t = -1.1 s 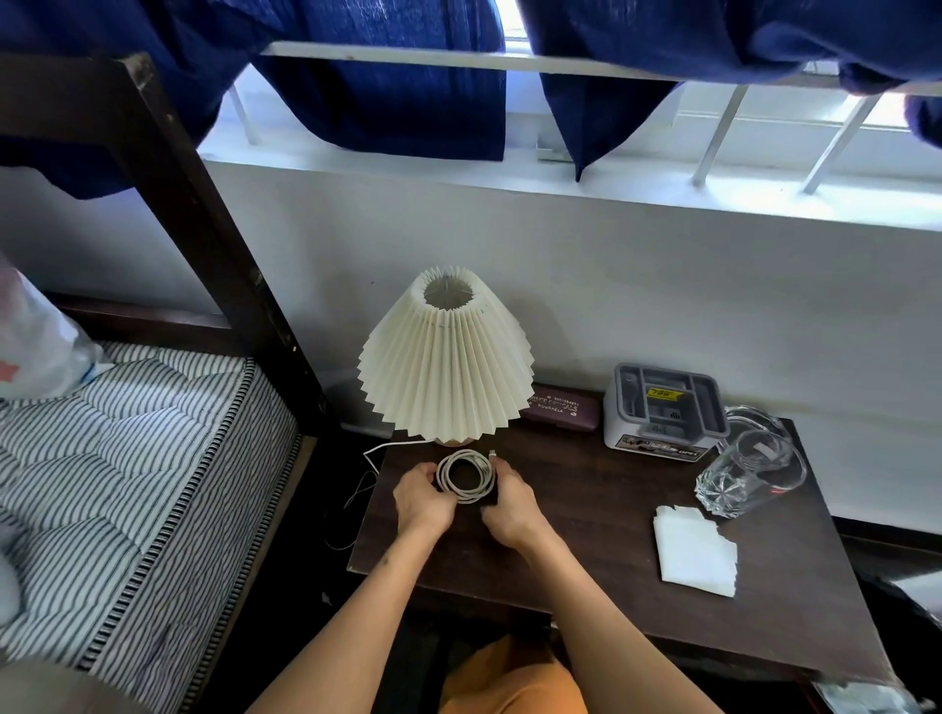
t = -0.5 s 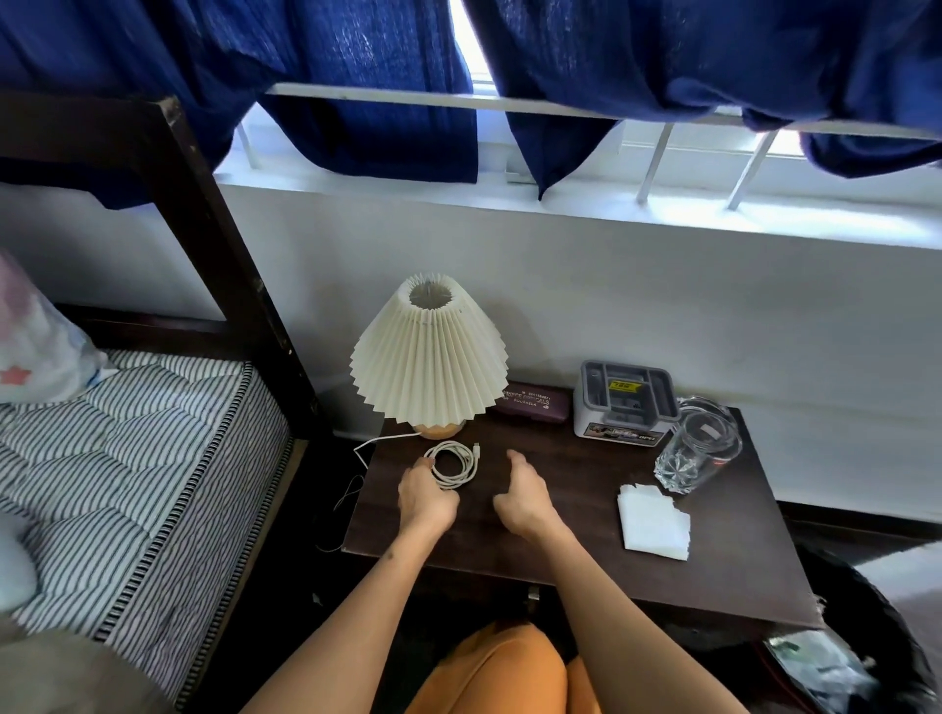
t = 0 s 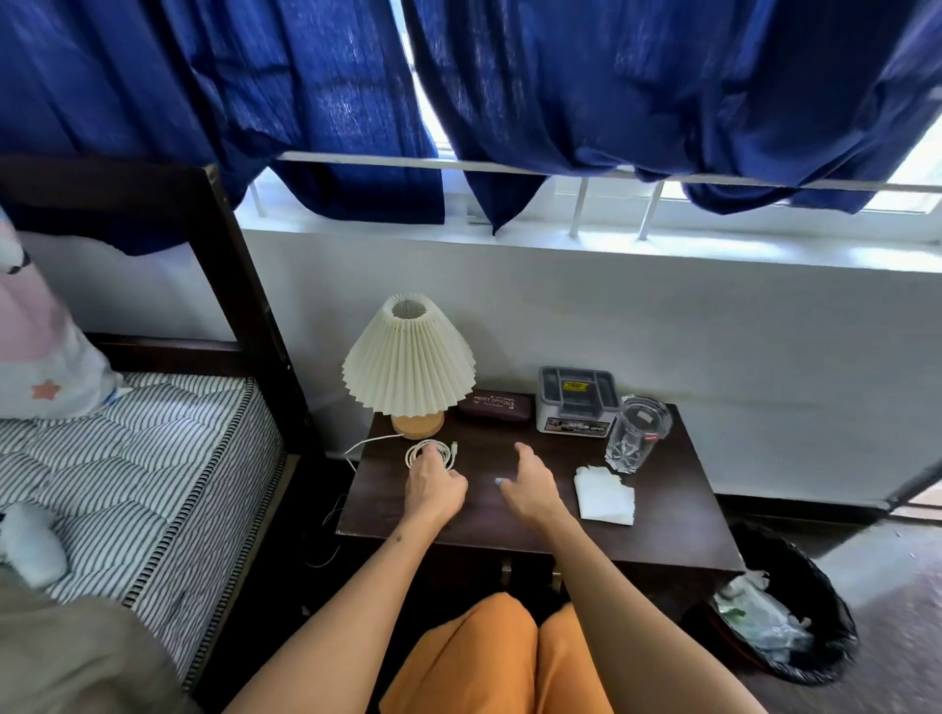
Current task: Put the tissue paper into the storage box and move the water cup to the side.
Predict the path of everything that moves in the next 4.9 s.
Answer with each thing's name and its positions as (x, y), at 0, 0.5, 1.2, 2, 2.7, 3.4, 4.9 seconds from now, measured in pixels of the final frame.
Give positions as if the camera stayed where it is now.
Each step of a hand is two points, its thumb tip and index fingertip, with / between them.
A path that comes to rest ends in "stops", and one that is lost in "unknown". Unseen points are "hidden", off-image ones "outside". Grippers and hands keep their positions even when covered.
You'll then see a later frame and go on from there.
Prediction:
white tissue paper: (605, 496) (605, 496) (605, 496) (598, 484) (580, 462) (622, 362) (604, 373)
left hand: (449, 473)/(436, 449) (479, 469)/(465, 439) (563, 474)/(543, 451) (578, 503)/(578, 488) (567, 483)/(560, 474) (552, 423)/(546, 416) (555, 408)/(555, 403)
right hand: (499, 482)/(519, 446) (532, 486)/(559, 444) (612, 470)/(628, 449) (598, 490)/(629, 496) (572, 469)/(587, 471) (627, 386)/(623, 373) (612, 396)/(606, 391)

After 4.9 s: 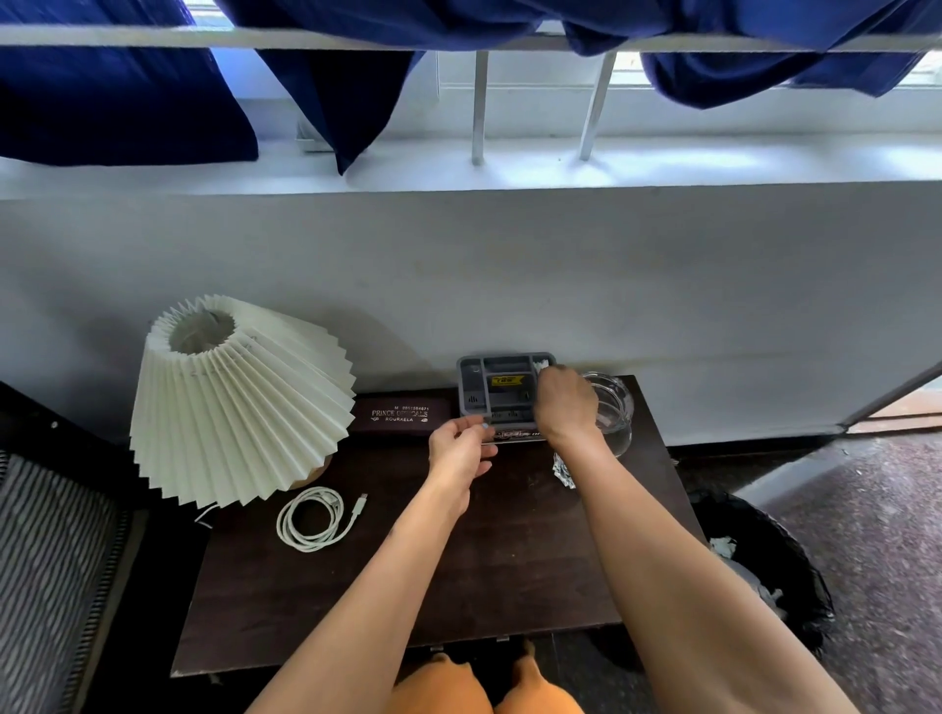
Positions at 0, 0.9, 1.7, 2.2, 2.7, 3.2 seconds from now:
clear drinking glass: (603, 430) (603, 430) (599, 435) (632, 379) (622, 378) (616, 377)
left hand: (480, 426)/(480, 415) (528, 428)/(538, 431) (568, 420)/(566, 413) (604, 365)/(598, 358) (596, 374)/(594, 359) (592, 373)/(603, 365)
right hand: (557, 395)/(548, 386) (670, 395)/(653, 385) (575, 473)/(601, 422) (608, 412)/(646, 363) (602, 400)/(630, 367) (593, 402)/(627, 365)

